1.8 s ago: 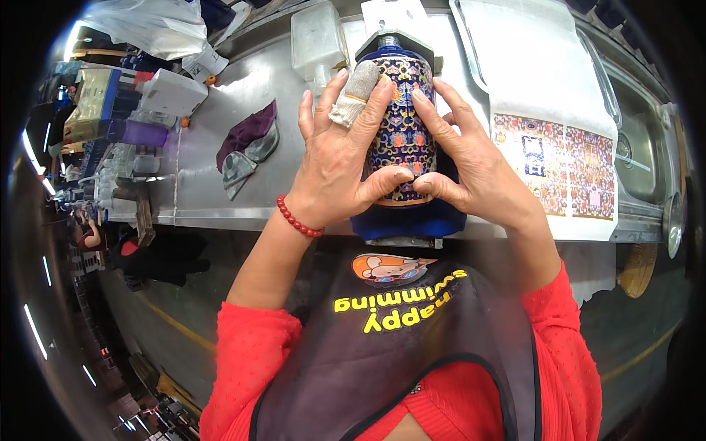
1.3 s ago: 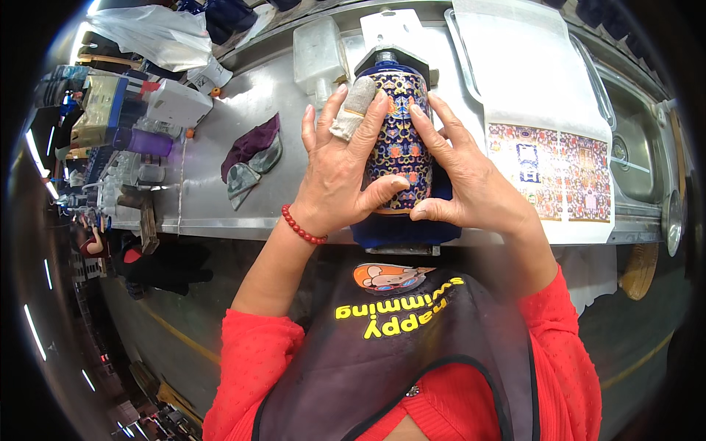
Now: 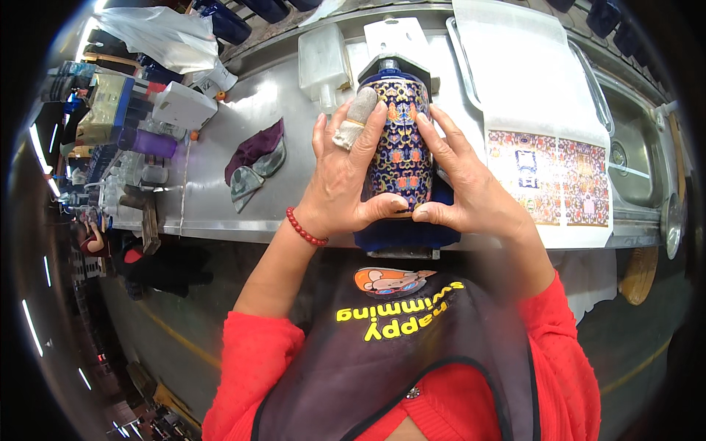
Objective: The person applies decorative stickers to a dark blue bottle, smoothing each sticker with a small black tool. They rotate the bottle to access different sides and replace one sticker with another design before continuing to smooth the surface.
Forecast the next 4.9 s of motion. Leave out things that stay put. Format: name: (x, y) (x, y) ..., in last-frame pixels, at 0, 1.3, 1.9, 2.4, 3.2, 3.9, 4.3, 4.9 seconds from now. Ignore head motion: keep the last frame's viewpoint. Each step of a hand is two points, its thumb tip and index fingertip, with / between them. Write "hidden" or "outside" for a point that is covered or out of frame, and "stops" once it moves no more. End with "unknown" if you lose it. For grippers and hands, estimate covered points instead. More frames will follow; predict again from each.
small black scraper tool: hidden hidden hidden (474, 167) (445, 167) (449, 165) (465, 154) (463, 146)
left hand: (409, 214)/(382, 108) (397, 168)/(382, 107) (386, 163)/(380, 123) (379, 163)/(378, 146) (386, 159)/(377, 136) (387, 150)/(375, 129) (391, 150)/(368, 124) (389, 146)/(362, 106)
right hand: (413, 216)/(418, 116) (413, 218)/(415, 126) (416, 219)/(424, 131) (462, 168)/(463, 135) (446, 151)/(449, 138) (451, 151)/(447, 139) (461, 152)/(457, 127) (460, 146)/(459, 121)

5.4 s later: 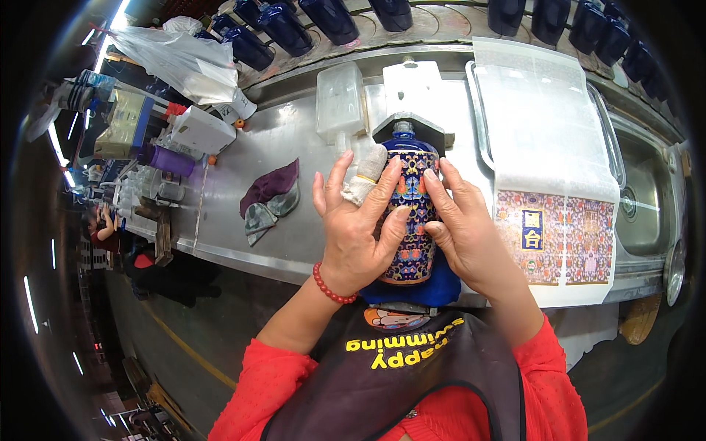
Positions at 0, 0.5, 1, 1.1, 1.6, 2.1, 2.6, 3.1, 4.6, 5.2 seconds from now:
small black scraper tool: hidden hidden hidden hidden (442, 182) (403, 241) (431, 142) (411, 237) (414, 161) (445, 191)
left hand: (406, 212)/(401, 162) (405, 213)/(402, 163) (405, 212)/(401, 160) (406, 211)/(402, 159) (422, 256)/(420, 215) (406, 293)/(378, 240) (418, 279)/(377, 220) (415, 278)/(372, 217) (413, 274)/(370, 219) (413, 277)/(393, 222)
right hand: (428, 227)/(428, 175) (421, 230)/(423, 178) (422, 226)/(424, 173) (423, 227)/(425, 174) (450, 191)/(453, 172) (413, 233)/(416, 223) (415, 156)/(413, 145) (411, 234)/(402, 215) (395, 177)/(395, 166) (439, 189)/(444, 179)

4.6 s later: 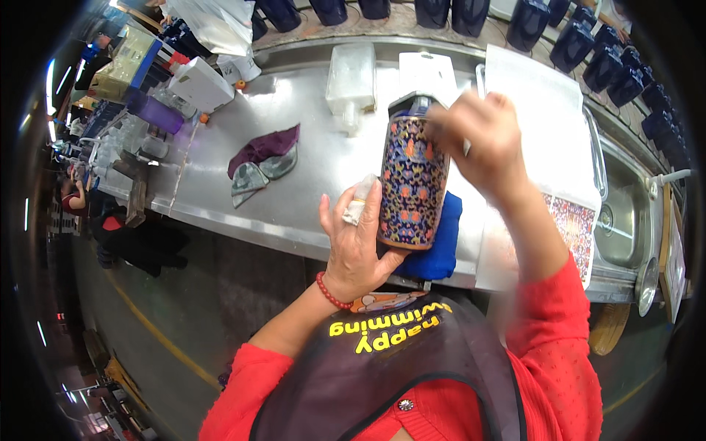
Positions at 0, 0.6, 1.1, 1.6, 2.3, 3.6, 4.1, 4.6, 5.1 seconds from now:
small black scraper tool: (441, 128) (453, 167) (454, 167) (466, 180) (457, 201) (456, 205) stops
left hand: (409, 248)/(377, 185) (407, 251)/(401, 189) (432, 264)/(412, 186) (430, 259)/(407, 186) (420, 250)/(404, 197) (394, 199)/(413, 192) (391, 193)/(402, 182) (392, 193)/(406, 181) (397, 198)/(397, 178)
right hand: (420, 140)/(424, 128) (449, 164)/(453, 157) (449, 162)/(453, 156) (461, 175)/(464, 168) (453, 194)/(456, 176) (455, 198)/(456, 183) stops

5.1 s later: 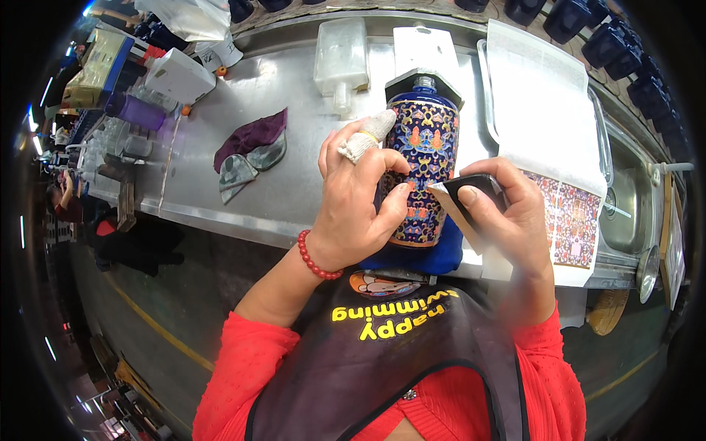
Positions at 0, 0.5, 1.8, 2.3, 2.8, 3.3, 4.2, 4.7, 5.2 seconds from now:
left hand: (399, 189)/(399, 168) (407, 187)/(397, 162) (418, 179)/(388, 115) (417, 177)/(388, 115) (417, 174)/(386, 114) (414, 171)/(386, 116) (415, 164)/(386, 108) stops
right hand: (463, 191)/(463, 176) (470, 194)/(469, 179) (438, 185)/(462, 135) unknown

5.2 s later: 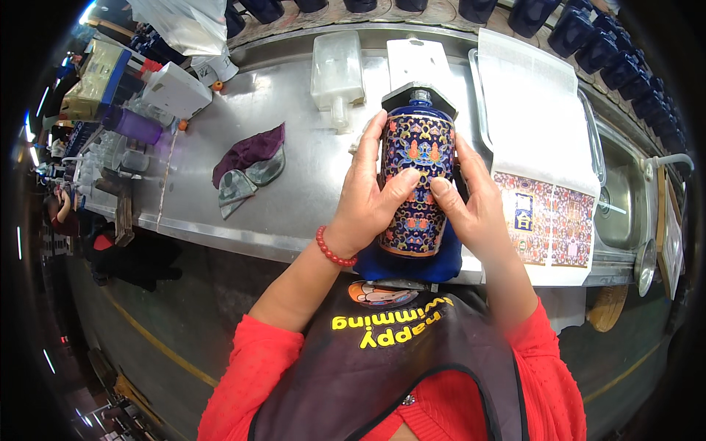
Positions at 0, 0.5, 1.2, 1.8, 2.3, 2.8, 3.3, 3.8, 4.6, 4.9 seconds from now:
small black scraper tool: hidden hidden hidden (479, 174) (408, 267) (462, 225) (463, 224) (469, 216) (470, 215) (470, 209)
left hand: (413, 173)/(382, 119) (412, 179)/(379, 119) (413, 190)/(379, 129) (423, 261)/(423, 204) (392, 265)/(384, 217) (415, 278)/(409, 231) (419, 277)/(406, 222) (430, 278)/(446, 251) (416, 264)/(416, 198) (421, 254)/(425, 184)
right hand: (432, 182)/(454, 136) (431, 182)/(453, 137) (426, 190)/(454, 139) (460, 174)/(481, 130) (426, 284)/(414, 271) (460, 224)/(463, 210) (461, 222)/(465, 207) (459, 214)/(463, 199) (466, 223)/(470, 208) (469, 221)/(471, 205)

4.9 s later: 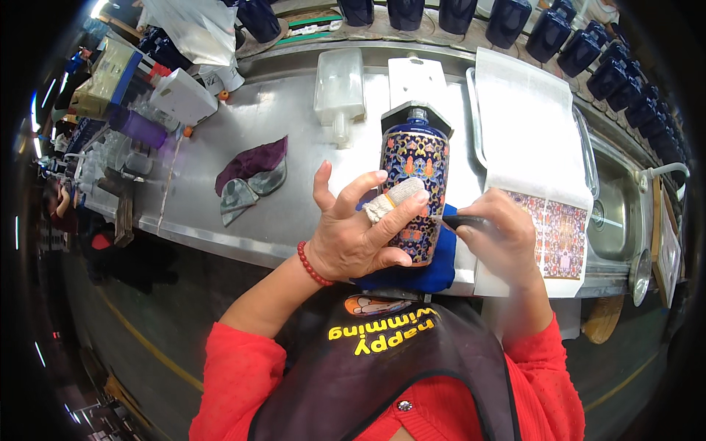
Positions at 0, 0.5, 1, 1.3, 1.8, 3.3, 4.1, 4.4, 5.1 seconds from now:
small black scraper tool: (463, 222) (439, 168) (408, 263) (408, 282) (446, 244) (448, 212) (447, 233) (438, 254) (439, 275)
left hand: (415, 264)/(420, 198) (412, 171)/(410, 112) (404, 281)/(382, 212) (405, 257)/(389, 194) (401, 256)/(406, 221) (409, 260)/(388, 200) (386, 259)/(401, 248) (387, 272)/(405, 267) (397, 266)/(391, 250)
right hand: (462, 233)/(464, 218) (437, 176)/(438, 161) (429, 258)/(415, 254) (427, 283)/(413, 281) (448, 259)/(447, 240) (450, 225)/(445, 204) (446, 244)/(450, 228) (441, 262)/(441, 246) (436, 270)/(438, 259)

